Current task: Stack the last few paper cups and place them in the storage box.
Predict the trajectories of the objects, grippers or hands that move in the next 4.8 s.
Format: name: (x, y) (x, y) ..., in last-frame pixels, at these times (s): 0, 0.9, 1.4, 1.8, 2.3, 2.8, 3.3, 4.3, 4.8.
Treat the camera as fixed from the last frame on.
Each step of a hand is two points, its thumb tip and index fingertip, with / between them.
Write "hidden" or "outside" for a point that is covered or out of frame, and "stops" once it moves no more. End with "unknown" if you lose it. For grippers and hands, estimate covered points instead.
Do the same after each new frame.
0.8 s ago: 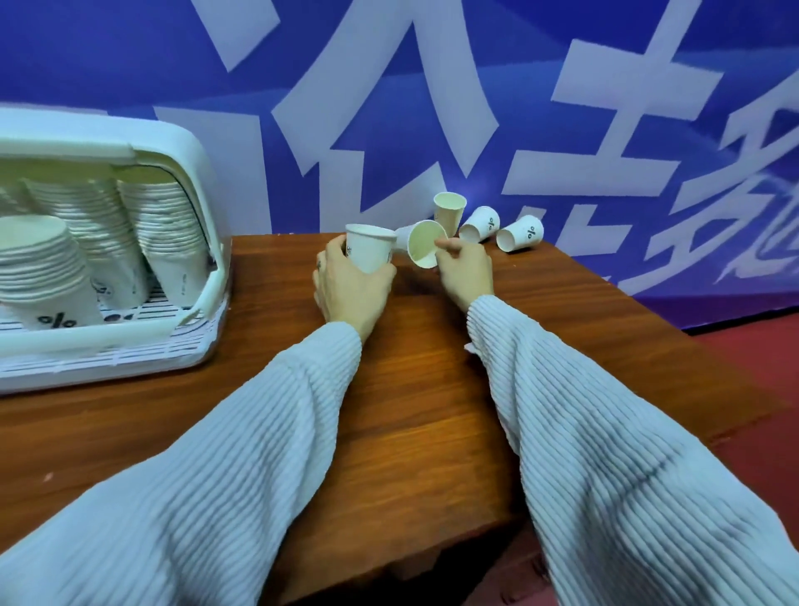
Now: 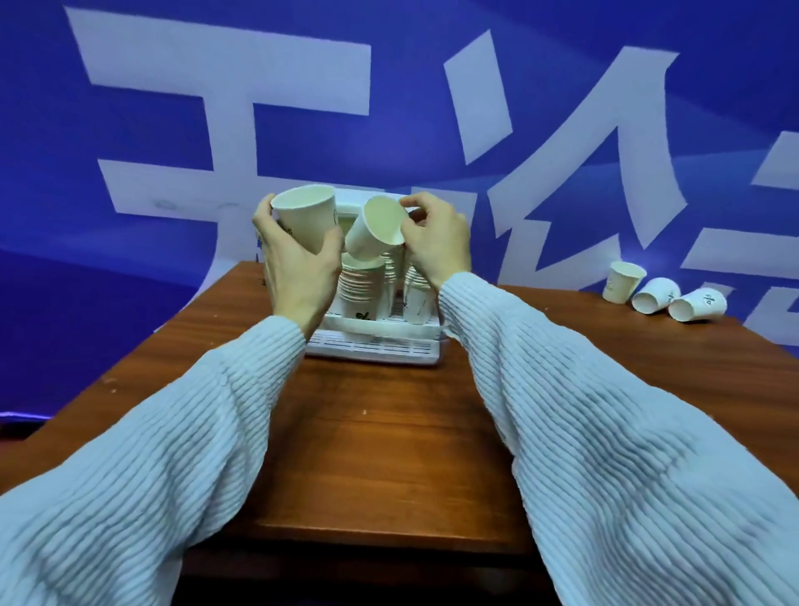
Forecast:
white paper cup: (307, 216) (357, 247) (356, 264) hidden hidden hidden hidden hidden hidden
white paper cup with % logo: (698, 305) (698, 305) (698, 305) (698, 305) (698, 305) (698, 305) (693, 301) (632, 304) (623, 295)
left hand: (341, 230)/(279, 199) (371, 261)/(348, 223) (354, 255)/(346, 241) (392, 232)/(388, 225) (575, 269)/(573, 269) (632, 296)/(629, 293) (648, 311)/(630, 298) (651, 317)/(616, 273) (645, 306)/(607, 267)
right hand: (402, 213)/(398, 205) (379, 260)/(358, 259) (369, 256)/(364, 244) (395, 240)/(384, 247) (567, 282)/(549, 290) (643, 304)/(632, 303) (698, 299)/(716, 293) (658, 273)/(650, 281) (666, 284)/(669, 287)

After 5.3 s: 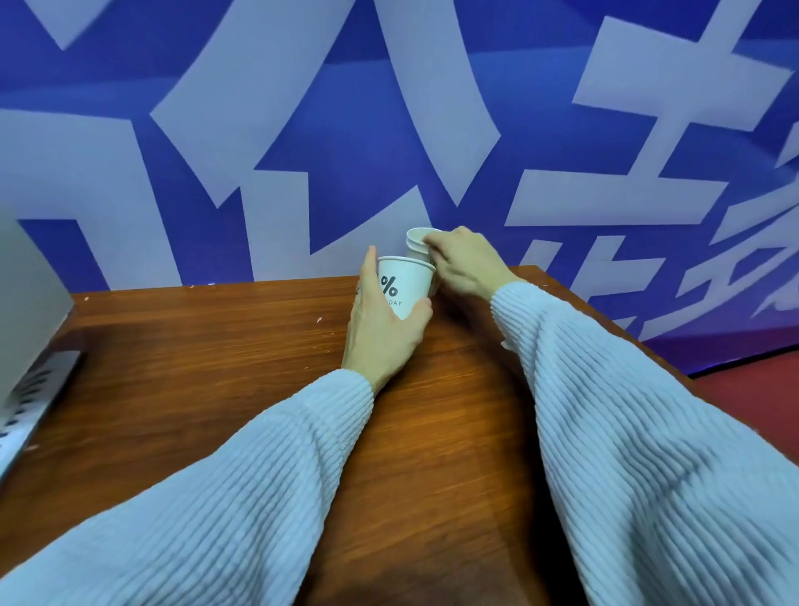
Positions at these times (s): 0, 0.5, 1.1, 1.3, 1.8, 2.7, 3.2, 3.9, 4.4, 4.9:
white paper cup with % logo: (402, 285) (368, 280) (208, 247) outside hidden hidden hidden outside outside hidden
white paper cup with % logo: (423, 242) (428, 248) (354, 259) (263, 262) hidden outside hidden hidden hidden hidden
cream paper cup: (421, 255) (421, 265) (339, 294) (243, 310) hidden hidden hidden hidden hidden hidden
left hand: (427, 301)/(372, 246) (405, 306)/(347, 252) (256, 300)/(154, 176) (82, 317)/outside unknown
right hand: (432, 247)/(437, 257) (433, 263)/(438, 256) (378, 293)/(376, 296) (301, 302)/(289, 306) unknown

